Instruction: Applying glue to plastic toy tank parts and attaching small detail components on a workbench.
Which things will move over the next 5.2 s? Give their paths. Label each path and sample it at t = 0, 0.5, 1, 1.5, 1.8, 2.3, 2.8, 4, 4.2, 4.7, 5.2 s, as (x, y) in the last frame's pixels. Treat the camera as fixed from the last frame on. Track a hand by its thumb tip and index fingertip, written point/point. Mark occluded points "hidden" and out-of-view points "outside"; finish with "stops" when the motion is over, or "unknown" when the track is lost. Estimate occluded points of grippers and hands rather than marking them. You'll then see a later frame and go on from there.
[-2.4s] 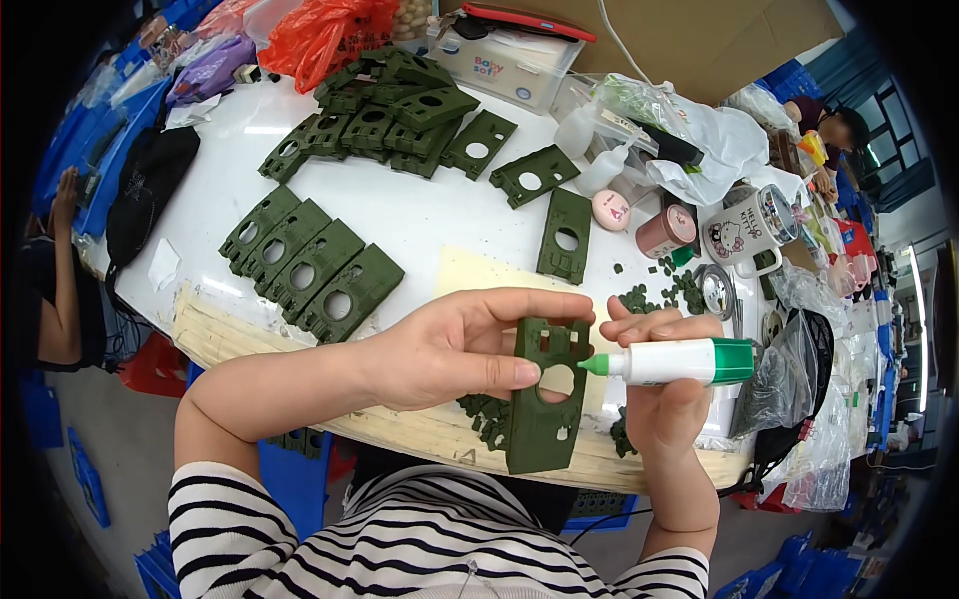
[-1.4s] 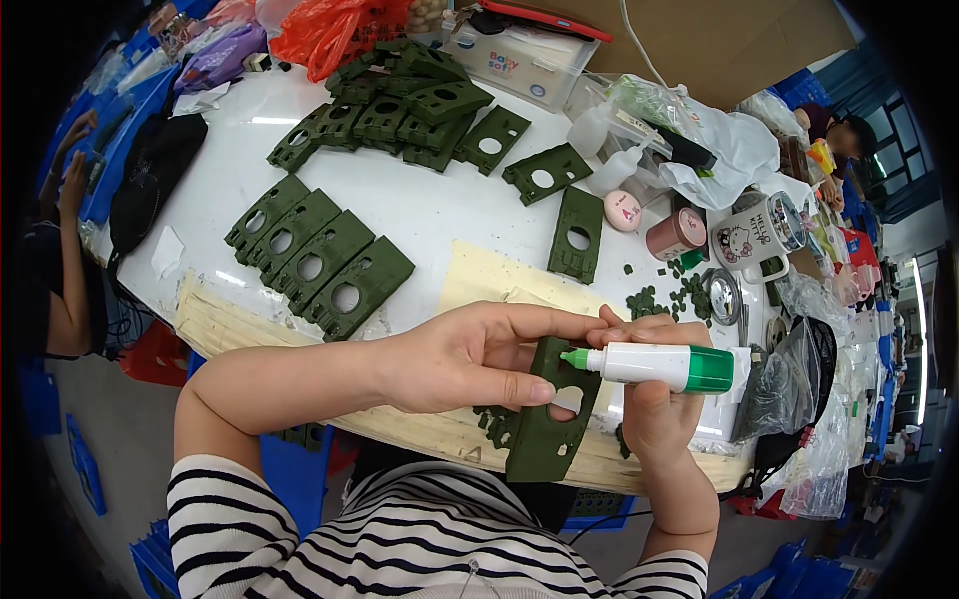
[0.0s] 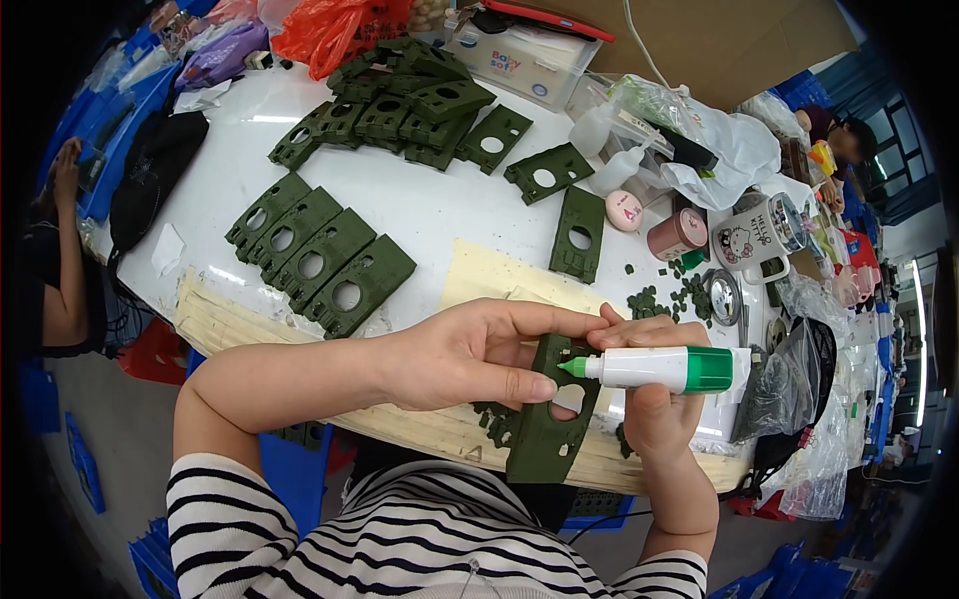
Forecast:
green toy tank hull: (551, 410) (556, 405) (557, 408) (556, 408) (556, 407) (556, 406) (556, 406) (395, 361) (418, 355) (403, 348) (474, 285)
white glue bottle with green base and tip: (655, 368) (700, 353) (692, 352) (691, 352) (691, 352) (690, 355) (689, 356) (727, 332) (747, 336) (619, 388) (598, 396)
right hand: (649, 406)/(639, 336) (718, 372)/(684, 327) (700, 372)/(675, 327) (699, 372)/(675, 327) (700, 372)/(675, 327) (700, 379)/(674, 332) (696, 381)/(672, 333) (764, 335)/(713, 313) (759, 354)/(736, 307) (624, 392)/(626, 358) (649, 383)/(649, 357)

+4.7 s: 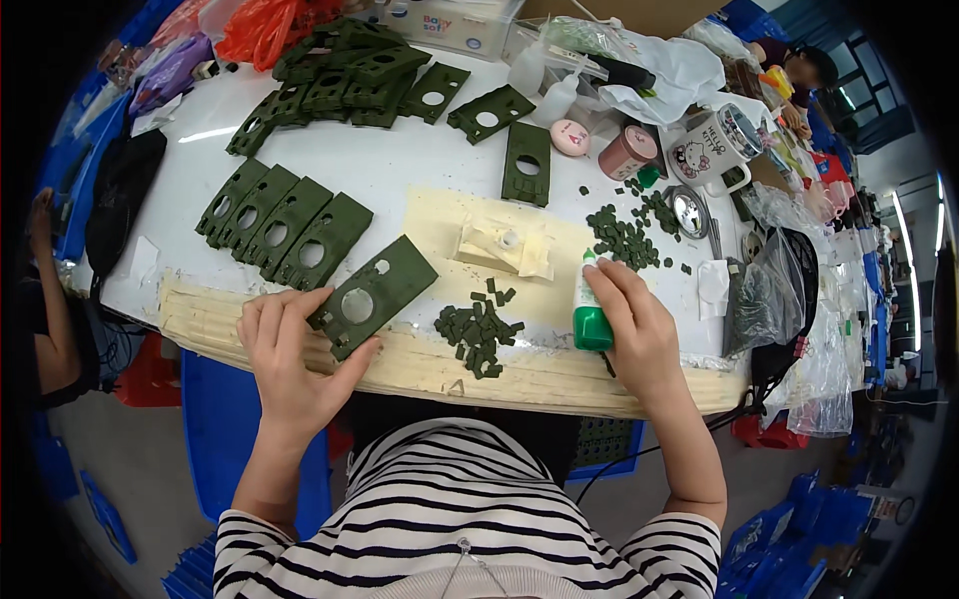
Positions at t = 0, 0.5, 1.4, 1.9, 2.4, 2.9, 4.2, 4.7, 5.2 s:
green toy tank hull: (372, 295) (414, 198) (512, 118) (528, 153) (539, 187) (541, 200) (544, 206) stops
white glue bottle with green base and tip: (592, 304) (573, 316) stops
small green hatch piece: hidden hidden (632, 201) (628, 169) (614, 182) (601, 185) (586, 185) stops
left hand: (366, 342)/(327, 291) (397, 266)/(361, 170) (506, 170)/(484, 101) (509, 211)/(506, 119) (512, 238)/(520, 148) (510, 249)/(522, 157) (512, 257)/(530, 161) stops
right hand: (600, 311)/(594, 274) (623, 297)/(618, 271) (641, 203)/(640, 194) (632, 185)/(636, 162) (617, 190)/(619, 174) (602, 198)/(607, 189) (592, 194)/(600, 192) stops

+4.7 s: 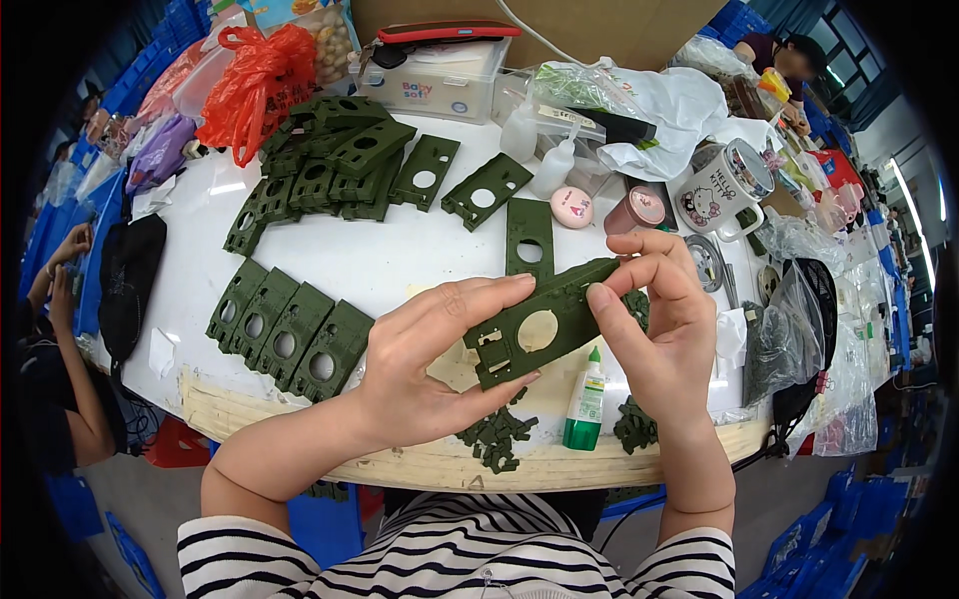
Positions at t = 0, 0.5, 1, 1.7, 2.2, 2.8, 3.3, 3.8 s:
green toy tank hull: (544, 322) (543, 323) (543, 324) (544, 325) (548, 328) (543, 322) (543, 322) (494, 250)
small green hatch piece: (587, 288) (586, 288) (588, 289) (591, 289) (595, 290) (586, 287) (582, 285) (527, 202)
left hand: (516, 371)/(525, 281) (516, 370)/(522, 284) (515, 370)/(522, 285) (516, 374)/(522, 286) (517, 376)/(528, 288) (518, 365)/(526, 289) (515, 366)/(527, 290) (488, 306)/(443, 196)
right hand: (594, 299)/(606, 295) (594, 298)/(607, 296) (594, 298)/(608, 295) (606, 298)/(624, 294) (604, 300)/(620, 265) (596, 295)/(613, 285) (592, 293)/(608, 287) (539, 394)/(550, 383)

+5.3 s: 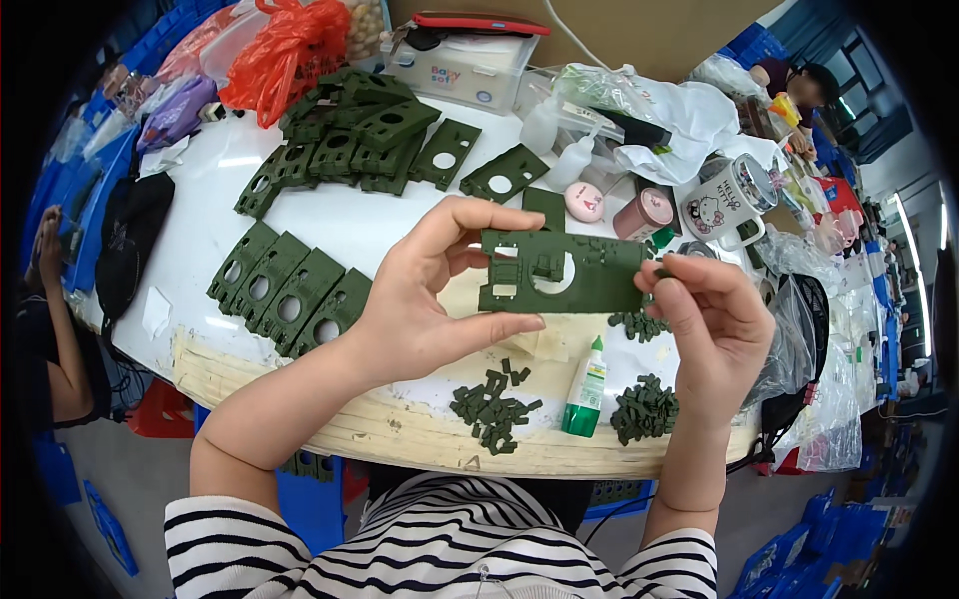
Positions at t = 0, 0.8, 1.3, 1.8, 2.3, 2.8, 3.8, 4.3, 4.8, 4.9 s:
green toy tank hull: (563, 273) (553, 311) (559, 346) (563, 350) (562, 351) (561, 352) (556, 393) (503, 395) (521, 306) (521, 294)
small green rectangular detail piece: (662, 273) (620, 291) (563, 340) (556, 335) (557, 334) (555, 334) (546, 332) (567, 358) (596, 296) (596, 287)
left hand: (531, 325)/(525, 218) (532, 300)/(547, 222) (546, 361)/(569, 266) (547, 370)/(571, 274) (547, 369)/(572, 276) (546, 368)/(573, 277) (543, 350)/(583, 305) (529, 307)/(574, 341) (540, 367)/(560, 240) (539, 356)/(555, 244)
right hand: (660, 291)/(669, 261) (623, 307)/(622, 294) (571, 351)/(582, 342) (563, 350)/(574, 341) (562, 348)/(575, 338) (562, 349)/(576, 340) (615, 316)/(621, 297) (568, 432)/(563, 310) (567, 370)/(611, 278) (593, 362)/(629, 297)

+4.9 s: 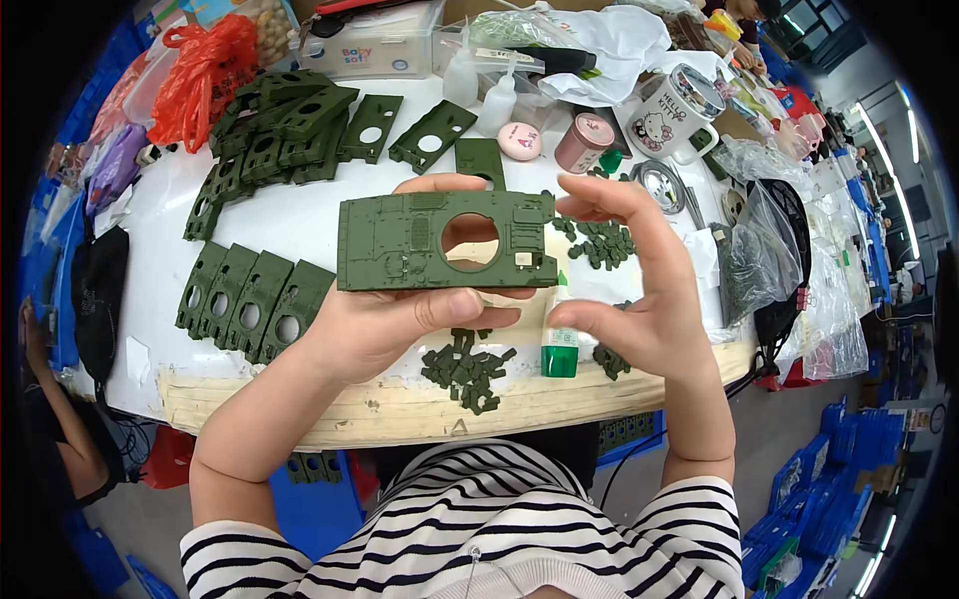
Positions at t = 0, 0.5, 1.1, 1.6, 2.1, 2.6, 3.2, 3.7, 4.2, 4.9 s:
green toy tank hull: (448, 240) (446, 237) (436, 229) (409, 187) (414, 191) (427, 203) (436, 213) stops
small green detail piece: hidden hidden (629, 263) (539, 190) (532, 222) (522, 243) (507, 258) (507, 260) (506, 260) (507, 252)
left hand: (478, 299)/(478, 182) (478, 285)/(479, 186) (471, 271)/(473, 180) (442, 223)/(434, 136) (448, 230)/(434, 141) (462, 244)/(453, 152) (471, 259)/(466, 164) (472, 259)/(467, 166) (473, 262)/(467, 166) (474, 265)/(462, 160)
right hand: (546, 296)/(567, 219) (618, 339)/(627, 331) (637, 271)/(633, 257) (540, 206)/(526, 178) (540, 227)/(531, 207) (531, 256)/(538, 236) (522, 266)/(527, 256) (521, 266)/(526, 255) (518, 264)/(529, 255) (523, 256)/(530, 241)

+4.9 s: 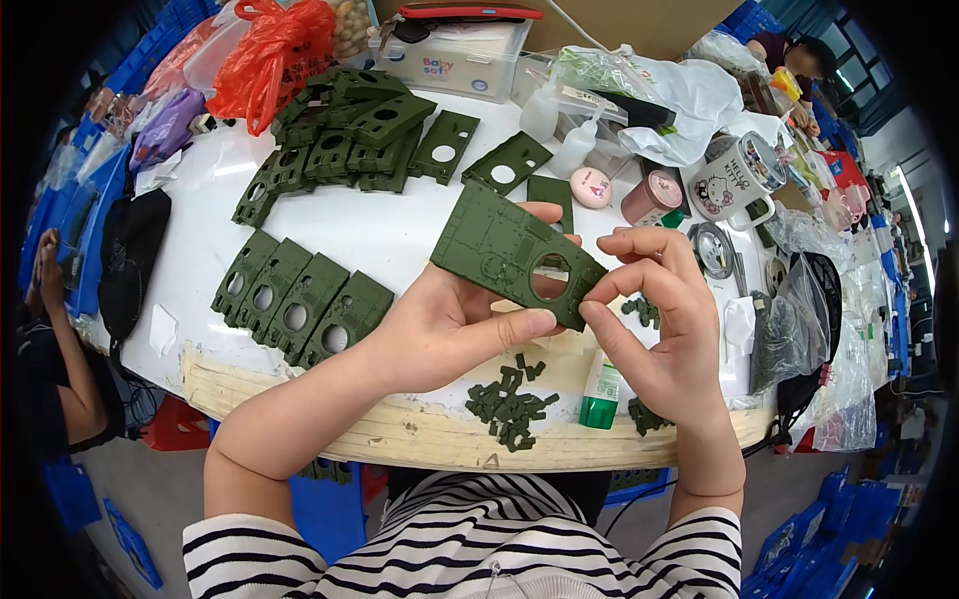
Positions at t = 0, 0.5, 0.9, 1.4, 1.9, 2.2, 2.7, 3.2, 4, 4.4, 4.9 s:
green toy tank hull: (517, 256) (517, 258) (517, 256) (518, 256) (511, 246) (502, 235) (511, 233) (527, 238) (510, 252) (512, 263) (512, 268)
small green detail piece: (578, 307) (572, 309) (573, 307) (572, 309) (571, 297) (565, 289) (564, 293) (557, 306) (573, 304) stops
left hand: (550, 318)/(548, 206) (548, 321)/(546, 213) (548, 317)/(549, 218) (548, 320)/(546, 212) (544, 304)/(541, 197) (539, 292)/(532, 183) (538, 287)/(539, 179) (531, 279)/(548, 195) (549, 321)/(542, 191) (546, 326)/(552, 212) (545, 328)/(545, 213)
right hand: (592, 313)/(603, 300) (591, 315)/(603, 303) (591, 315)/(601, 300) (592, 316)/(602, 301) (601, 313)/(602, 294) (594, 317)/(581, 291) (622, 299)/(630, 281) (613, 290)/(621, 276) (592, 314)/(604, 306) stops

